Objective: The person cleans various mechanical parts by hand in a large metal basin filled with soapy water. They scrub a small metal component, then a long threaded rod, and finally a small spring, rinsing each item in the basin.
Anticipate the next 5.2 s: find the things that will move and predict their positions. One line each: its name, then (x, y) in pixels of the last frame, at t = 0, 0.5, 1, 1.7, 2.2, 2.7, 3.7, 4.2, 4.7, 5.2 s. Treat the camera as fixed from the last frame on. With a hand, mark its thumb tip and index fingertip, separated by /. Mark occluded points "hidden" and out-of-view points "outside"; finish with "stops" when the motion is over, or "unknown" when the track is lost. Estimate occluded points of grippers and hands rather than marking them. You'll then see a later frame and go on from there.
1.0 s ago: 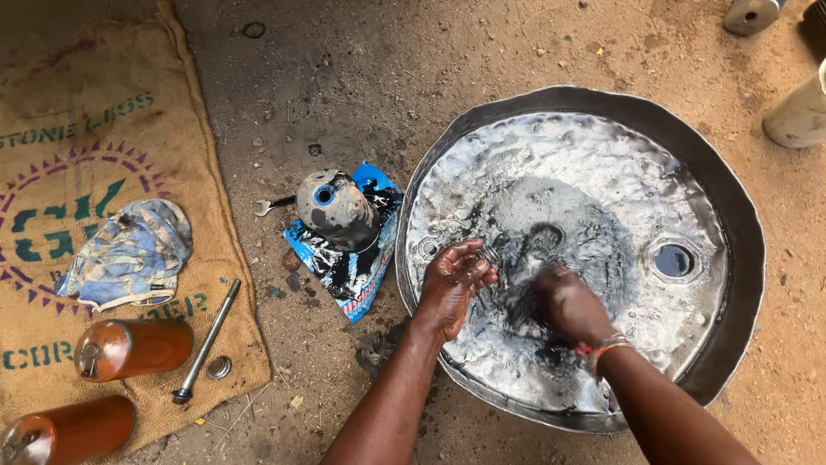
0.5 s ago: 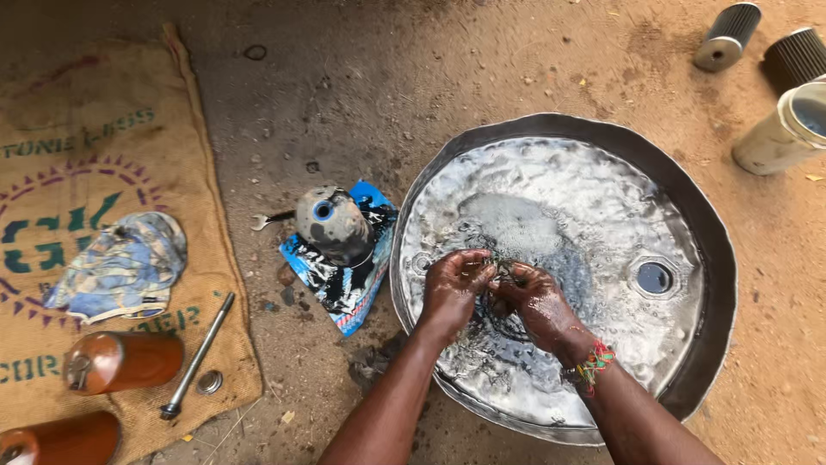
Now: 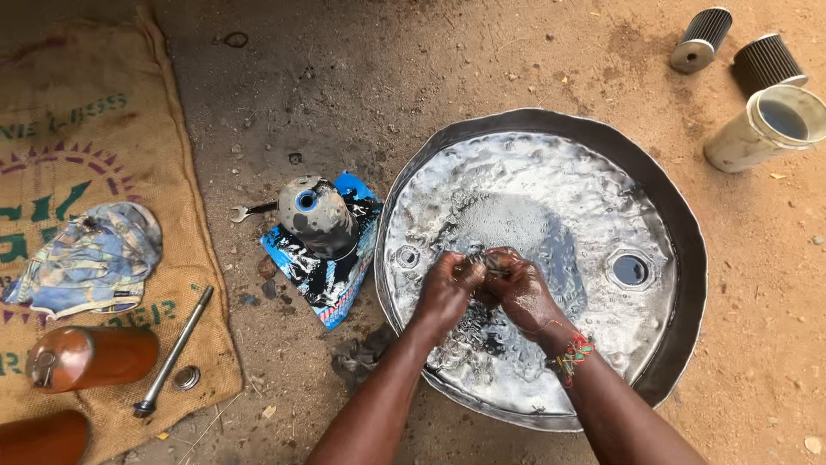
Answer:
small metal coil spring: (479, 261) (479, 266) (465, 272) (462, 276) (459, 279) (469, 262) hidden hidden hidden hidden
wet brown scrubbing rag: (493, 275) (494, 273) (493, 310) (491, 241) (530, 348) (571, 269) (508, 285) (488, 362) (485, 369) (485, 369)
left hand: (482, 265)/(477, 266) (468, 273)/(468, 278) (469, 284)/(462, 261) (478, 269)/(478, 258) (469, 268)/(462, 260) (486, 278)/(477, 248) (462, 259)/(474, 262) (466, 289)/(474, 299) (464, 291)/(464, 292) (410, 244)/(419, 253)
right hand: (483, 274)/(480, 264) (479, 281)/(477, 272) (525, 284)/(520, 263) (487, 241)/(481, 234) (530, 239)/(530, 241) (576, 247)/(565, 241) (496, 280)/(501, 264) (478, 323)/(477, 307) (518, 301)/(516, 315) (455, 321)/(455, 317)

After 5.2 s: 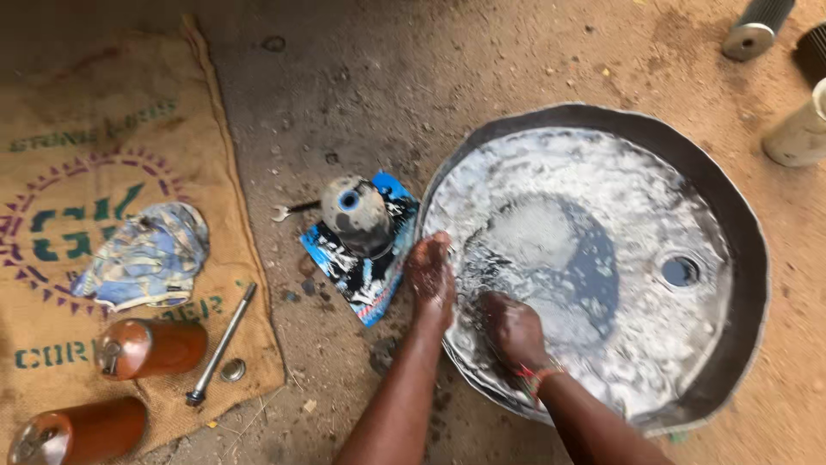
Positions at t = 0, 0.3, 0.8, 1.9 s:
left hand: (439, 229)/(447, 238) (446, 240)/(451, 243) (448, 222)/(457, 227) (495, 265)/(491, 233)
right hand: (483, 307)/(481, 304) (545, 287)/(529, 290) (507, 270)/(496, 285) (508, 265)/(506, 234)

